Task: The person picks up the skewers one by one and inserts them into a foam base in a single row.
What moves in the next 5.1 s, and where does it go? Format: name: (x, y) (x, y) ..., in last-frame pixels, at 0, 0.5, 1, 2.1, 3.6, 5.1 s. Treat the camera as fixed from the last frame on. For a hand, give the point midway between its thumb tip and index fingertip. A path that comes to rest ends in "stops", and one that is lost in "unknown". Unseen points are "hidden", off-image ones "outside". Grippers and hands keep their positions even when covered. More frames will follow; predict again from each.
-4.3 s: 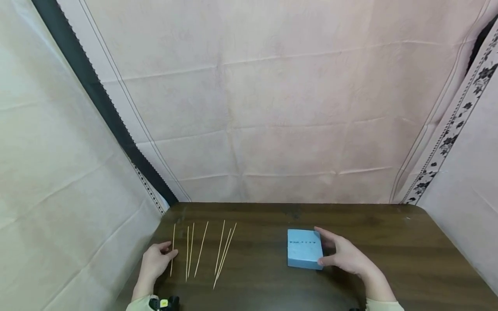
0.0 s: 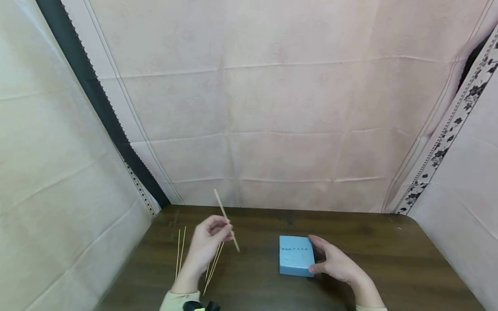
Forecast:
thin wooden skewer: (226, 220) (283, 223) (297, 225) (306, 227) (307, 230) (309, 234)
left hand: (229, 227) (286, 232) (299, 233) (307, 229) (307, 233) (308, 240)

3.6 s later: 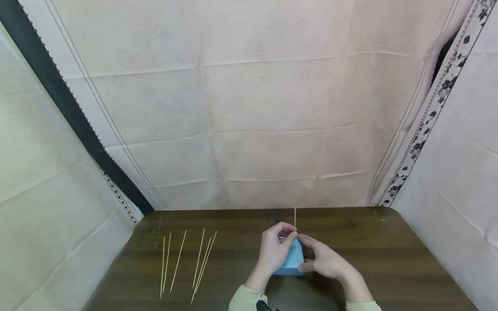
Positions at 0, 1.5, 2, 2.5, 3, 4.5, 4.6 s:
left hand: (295, 231) (297, 239) (296, 238) (296, 237) (295, 237) (280, 240) (279, 239)

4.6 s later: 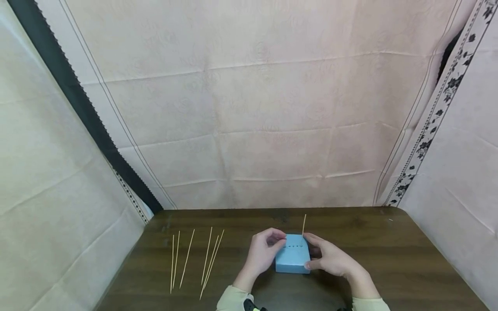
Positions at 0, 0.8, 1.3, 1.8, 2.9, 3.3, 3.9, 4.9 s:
left hand: (285, 238) (264, 242) (238, 245) (213, 251) (171, 249) (172, 252) (170, 254) (165, 258)

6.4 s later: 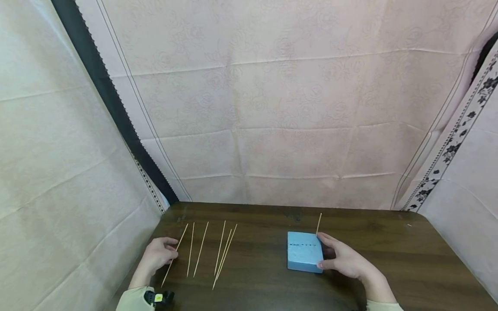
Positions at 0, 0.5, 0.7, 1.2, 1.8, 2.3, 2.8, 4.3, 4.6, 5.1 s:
thin wooden skewer: (174, 255) (171, 250) (171, 247) (173, 242) (191, 237) (208, 231) (223, 228) (273, 224) (284, 220) (298, 218)
left hand: (175, 249) (170, 245) (170, 244) (174, 239) (192, 234) (209, 232) (223, 228) (275, 225) (286, 223) (300, 219)

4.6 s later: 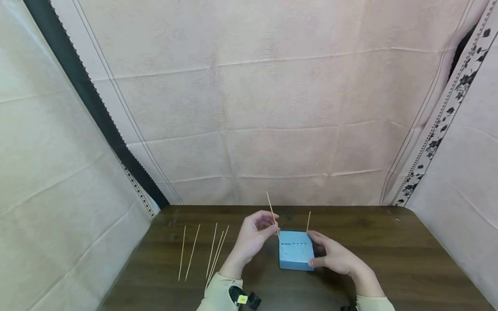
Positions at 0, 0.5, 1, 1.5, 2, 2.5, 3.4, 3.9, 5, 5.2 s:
thin wooden skewer: (275, 220) (288, 217) (298, 219) (297, 219) (300, 221) (303, 222) (305, 227) stops
left hand: (277, 223) (290, 218) (299, 218) (298, 219) (300, 221) (304, 224) (305, 232) stops

